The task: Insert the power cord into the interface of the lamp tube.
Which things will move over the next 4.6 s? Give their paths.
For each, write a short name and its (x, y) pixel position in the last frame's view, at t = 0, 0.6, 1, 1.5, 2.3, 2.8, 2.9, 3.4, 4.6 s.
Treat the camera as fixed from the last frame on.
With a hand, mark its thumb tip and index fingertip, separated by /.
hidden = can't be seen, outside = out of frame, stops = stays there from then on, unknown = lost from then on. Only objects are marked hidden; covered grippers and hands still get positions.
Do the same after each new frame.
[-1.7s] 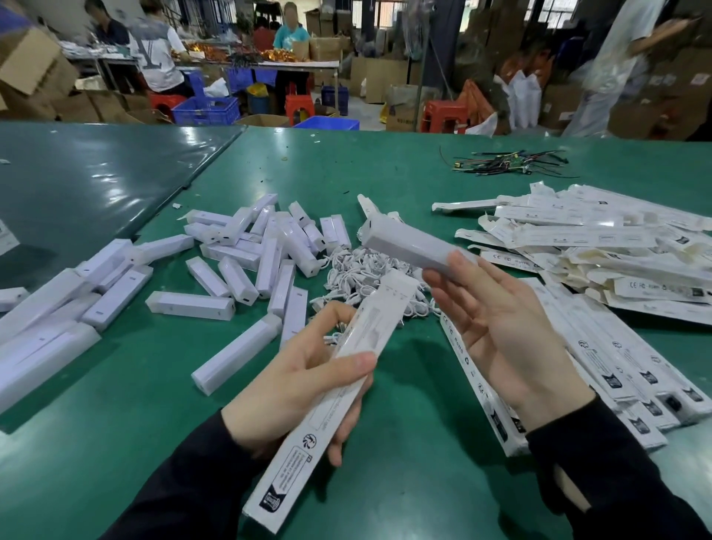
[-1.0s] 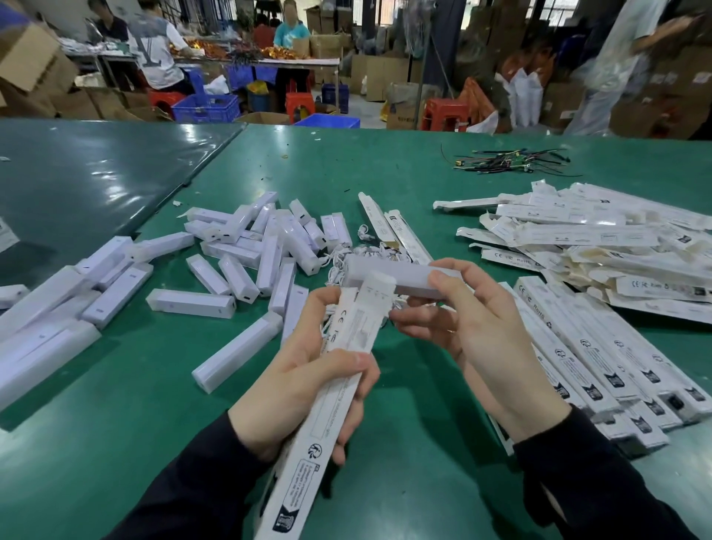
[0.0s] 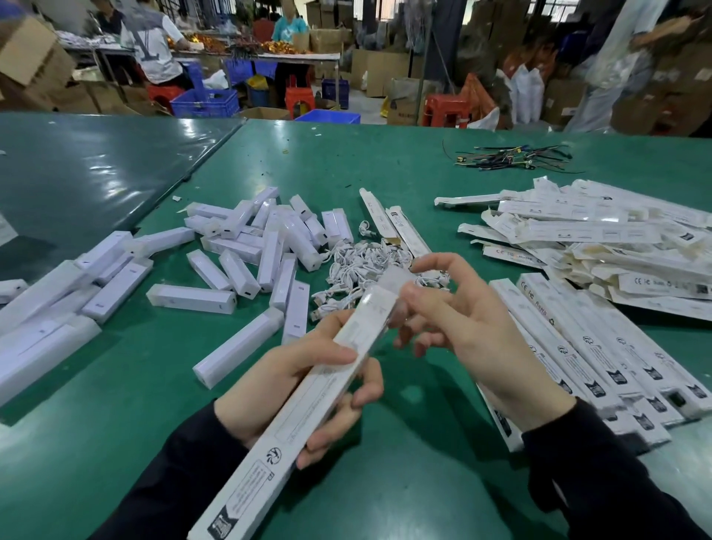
long white printed carton: (303, 414) (317, 410) (283, 383) (291, 386) (298, 398) (291, 421) (291, 426) (288, 432) (299, 420)
coiled white power cord: hidden hidden (347, 346) (349, 321) (352, 322) (374, 312) (377, 319) hidden hidden
left hand: (358, 361)/(390, 321) (363, 338)/(370, 295) (302, 299)/(316, 282) (338, 313)/(317, 299) (342, 316)/(338, 301) (362, 339)/(371, 365) (362, 347)/(370, 373) (371, 353)/(378, 378) (370, 348)/(383, 359)
right hand: (406, 291)/(404, 275) (373, 322)/(372, 317) (331, 376)/(346, 341) (372, 324)/(367, 314) (351, 335)/(356, 313) (384, 317)/(372, 296) (383, 324)/(369, 303) (381, 335)/(372, 326) (369, 346)/(367, 317)

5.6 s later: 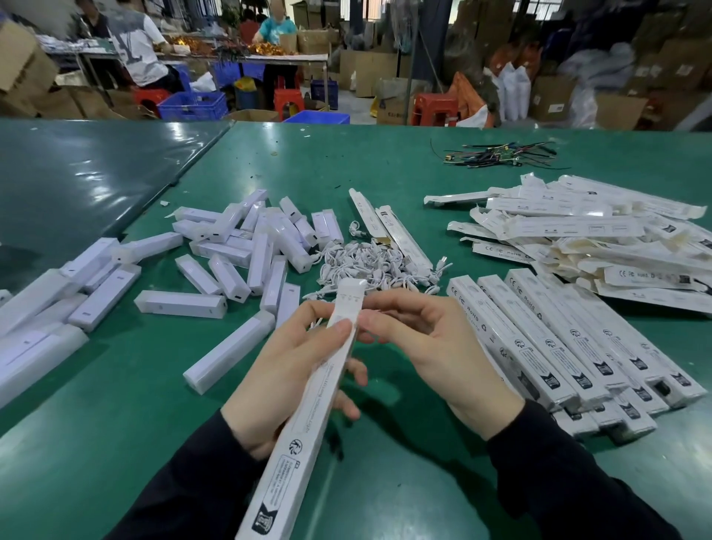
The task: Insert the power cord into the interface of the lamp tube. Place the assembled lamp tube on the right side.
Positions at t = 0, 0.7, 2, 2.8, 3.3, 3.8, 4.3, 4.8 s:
long white printed carton: (306, 414) (344, 417) (331, 416) (327, 431) (315, 431) (297, 373) (600, 242) (569, 323)
left hand: (365, 324)/(360, 321) (358, 352)/(371, 319) (388, 390)/(370, 300) (387, 397)/(381, 313) (370, 386)/(380, 328) (267, 279)/(274, 282) (251, 286)/(253, 270) (241, 291)/(251, 276)
right hand: (358, 319)/(355, 311) (363, 318)/(360, 316) (367, 306)/(352, 309) (366, 307)/(344, 315) (367, 304)/(337, 306) (295, 376)/(296, 340) (602, 255)/(615, 224) (629, 249)/(610, 235)

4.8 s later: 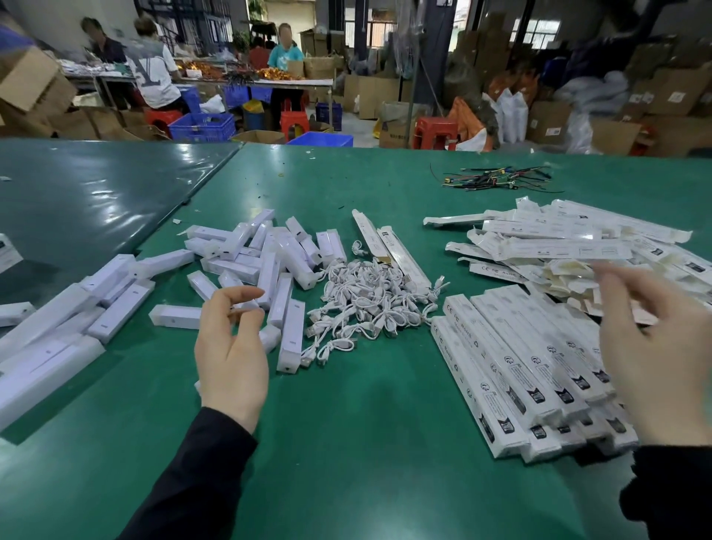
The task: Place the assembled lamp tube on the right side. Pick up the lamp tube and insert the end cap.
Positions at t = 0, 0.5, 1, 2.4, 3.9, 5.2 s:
long white printed carton: (405, 258) (405, 258) (395, 253) (219, 322) (340, 401) (343, 432)
left hand: (252, 307)/(263, 292) (265, 311)/(274, 300) (268, 312)/(276, 301) (269, 317)/(296, 298) (366, 340)/(358, 288) (383, 384)/(365, 343)
right hand: (607, 273)/(590, 260) (389, 281)/(382, 272) (416, 273)/(420, 275) (316, 362)/(295, 366) (369, 325)/(373, 295) (372, 331)/(360, 334)

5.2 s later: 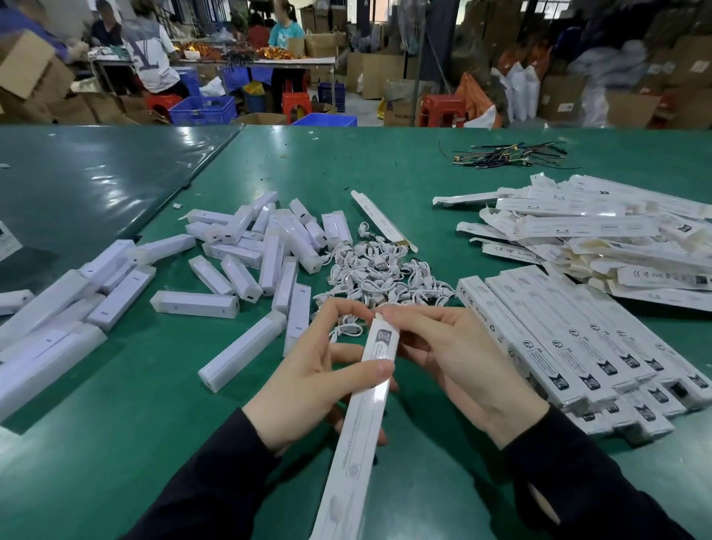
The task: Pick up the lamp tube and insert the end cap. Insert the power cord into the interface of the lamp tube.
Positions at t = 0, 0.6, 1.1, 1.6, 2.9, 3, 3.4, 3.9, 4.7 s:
long white printed carton: (358, 429) (302, 279) (233, 353) (271, 365) (309, 404) (313, 407) (321, 412) (311, 408) (316, 409)
white lamp tube: (241, 351) (256, 337) (265, 330) (333, 358) (425, 255) (408, 266) (401, 276) (431, 278) hidden
left hand: (397, 370)/(376, 327) (217, 256)/(280, 264) (273, 339)/(252, 318) (332, 360)/(322, 329) unknown
right hand: (383, 314)/(370, 318) (347, 338)/(365, 316) (363, 319)/(359, 326) (351, 327)/(355, 285) (464, 257)/(444, 263) (444, 264)/(421, 269) (439, 264)/(425, 277) (463, 242)/(443, 239) (424, 269)/(382, 303)

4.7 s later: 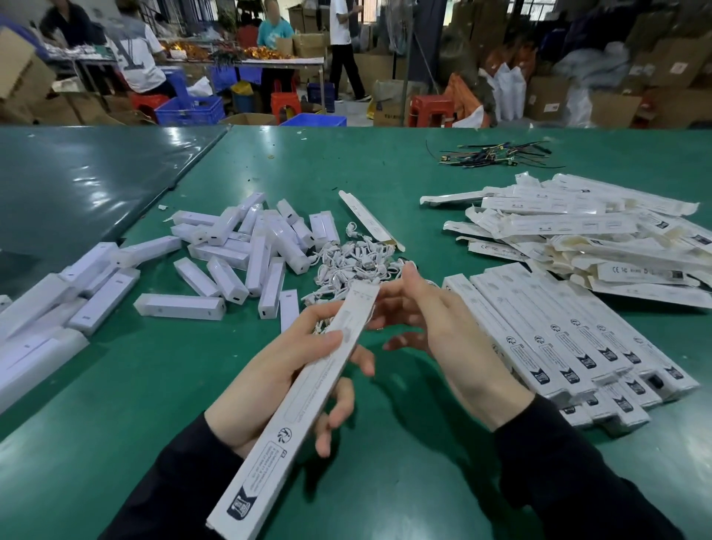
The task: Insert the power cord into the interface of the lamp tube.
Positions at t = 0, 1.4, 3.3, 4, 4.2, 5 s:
long white printed carton: (298, 410) (302, 390) (301, 430) (300, 437) (303, 442) (304, 442)
coiled white power cord: hidden (358, 331) (363, 312) (367, 326) (379, 337) (381, 339)
left hand: (350, 339)/(365, 305) (353, 338)/(335, 300) (356, 376)/(364, 393) (358, 337)/(397, 383) (361, 342)/(406, 391) (362, 340)/(412, 384)
right hand: (405, 268)/(365, 302) (355, 328)/(365, 289) (376, 311)/(356, 295) (369, 325)/(354, 302) (374, 334)/(362, 310) (383, 325)/(374, 312)

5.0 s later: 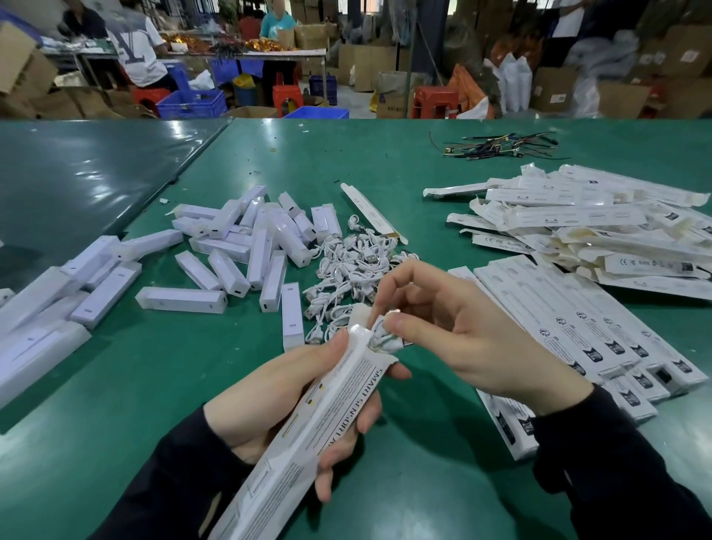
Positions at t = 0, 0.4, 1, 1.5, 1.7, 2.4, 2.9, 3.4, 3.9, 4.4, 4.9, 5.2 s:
long white printed carton: (306, 434) (305, 435) (301, 427) (358, 413) (357, 412) (363, 400) (339, 391) (325, 397) (330, 406) (333, 419) (338, 425) (340, 425)
coiled white power cord: (384, 332) (379, 346) hidden hidden hidden hidden hidden hidden hidden hidden hidden hidden
left hand: (364, 332)/(415, 377) (363, 333)/(402, 393) (341, 329)/(386, 351) (378, 356)/(376, 296) (386, 360)/(381, 303) (375, 338)/(372, 281) (384, 373)/(369, 274) (373, 362)/(369, 282) (378, 371)/(369, 294) (386, 392)/(381, 309) (381, 397)/(382, 314) (381, 395)/(381, 341)
right hand: (385, 318)/(377, 305) (368, 337)/(371, 327) (344, 338)/(340, 357) (354, 315)/(354, 305) (345, 325)/(351, 310) (381, 278)/(360, 286) (380, 287)/(379, 255) (372, 298)/(365, 296) (372, 296)/(369, 284) (370, 309)/(356, 299) (363, 321)/(347, 299) (382, 284)/(354, 303)

